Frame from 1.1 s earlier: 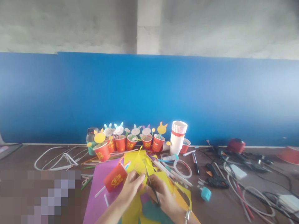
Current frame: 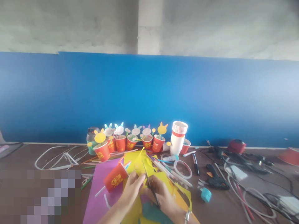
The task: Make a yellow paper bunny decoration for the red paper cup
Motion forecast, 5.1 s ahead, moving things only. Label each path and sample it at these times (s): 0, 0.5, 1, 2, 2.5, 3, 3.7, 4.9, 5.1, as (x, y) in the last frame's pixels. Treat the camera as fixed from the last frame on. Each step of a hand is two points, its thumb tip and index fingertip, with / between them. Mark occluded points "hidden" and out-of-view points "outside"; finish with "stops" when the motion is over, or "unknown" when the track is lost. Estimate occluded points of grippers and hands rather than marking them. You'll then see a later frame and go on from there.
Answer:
yellow paper scrap: (141, 167) (141, 167) (143, 167) (142, 167) (144, 167) (146, 167) (147, 168) stops
left hand: (147, 173)/(146, 178) (146, 173)/(145, 178) (147, 171)/(147, 178) (147, 173)/(145, 177) (146, 171)/(144, 177) (147, 174)/(147, 176) (145, 172)/(143, 178) (146, 173)/(142, 180) (146, 174)/(140, 181)

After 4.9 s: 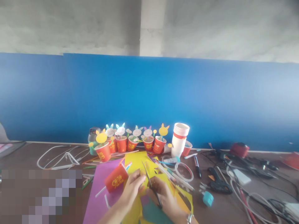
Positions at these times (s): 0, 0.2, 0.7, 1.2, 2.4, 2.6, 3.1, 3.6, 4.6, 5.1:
right hand: (144, 192)/(148, 190) (144, 193)/(148, 190) (144, 193)/(149, 191) (144, 193)/(150, 190) (144, 192)/(149, 190) (144, 192)/(150, 192) (145, 191)/(149, 194) (144, 194)/(149, 195) (144, 192)/(149, 196) (145, 192)/(143, 186)

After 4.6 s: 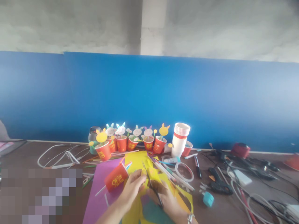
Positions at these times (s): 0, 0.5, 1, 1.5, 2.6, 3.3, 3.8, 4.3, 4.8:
yellow paper scrap: (152, 175) (151, 176) (150, 177) (152, 176) (152, 178) (151, 180) (150, 181) (149, 182) (149, 184)
left hand: (149, 176)/(141, 183) (146, 177)/(141, 182) (146, 176)/(140, 181) (149, 173)/(145, 182) (149, 173)/(144, 182) (146, 173)/(140, 181) (145, 175)/(139, 180) (143, 178)/(140, 182) (142, 178)/(137, 182)
right hand: (144, 192)/(149, 195) (145, 191)/(143, 185) (145, 192)/(146, 192) (144, 193)/(150, 192) (145, 190)/(150, 190) (145, 191)/(152, 190) (145, 194)/(151, 192) (145, 196)/(152, 193) (146, 199)/(152, 193)

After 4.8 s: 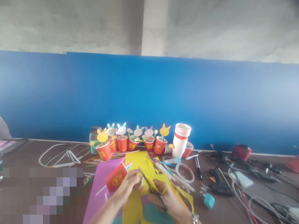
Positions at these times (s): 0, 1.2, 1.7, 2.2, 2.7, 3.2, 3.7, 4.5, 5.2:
black-handled scissors: (151, 189) (157, 196) (152, 186) (154, 183) stops
yellow paper scrap: (149, 184) (153, 180) (136, 158) (142, 166) stops
small yellow paper cutout: hidden (144, 181) (136, 177) (146, 180) (144, 180) (147, 181) (147, 181) (148, 178) (149, 178)
left hand: (142, 179)/(137, 182) (146, 183)/(149, 179) (136, 164)/(137, 169) (147, 174)/(146, 183) (144, 173)/(143, 179) (148, 174)/(145, 183) (148, 173)/(145, 181) (148, 174)/(146, 185) (148, 175)/(146, 186)
right hand: (146, 200)/(153, 194) (149, 192)/(151, 187) (146, 196)/(149, 191) (148, 191)/(151, 189) (148, 190)/(152, 190) (148, 189)/(148, 189) (148, 189)/(148, 188) (149, 185)/(150, 191) (150, 185)/(152, 192)

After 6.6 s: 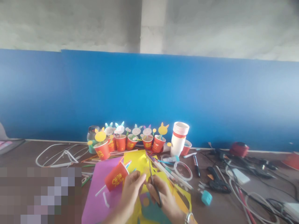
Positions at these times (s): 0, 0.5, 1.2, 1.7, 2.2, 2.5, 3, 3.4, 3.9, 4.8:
left hand: (147, 174)/(143, 184) (146, 172)/(142, 182) (145, 169)/(141, 179) (143, 169)/(140, 180) (145, 171)/(142, 180) (145, 171)/(142, 180) (145, 171)/(141, 179) (145, 171)/(140, 179) (145, 171)/(144, 173) (148, 174)/(145, 180)

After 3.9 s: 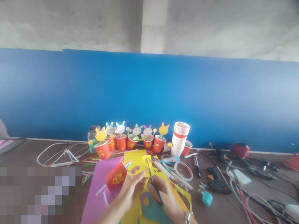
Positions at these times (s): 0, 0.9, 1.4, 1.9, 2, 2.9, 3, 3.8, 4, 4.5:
left hand: (146, 171)/(145, 173) (148, 174)/(145, 180) (148, 173)/(142, 184) (147, 172)/(141, 181) (147, 172)/(141, 181) (144, 171)/(139, 178) (144, 170)/(137, 178) (149, 175)/(146, 182) (149, 176)/(146, 180) (147, 174)/(144, 179)

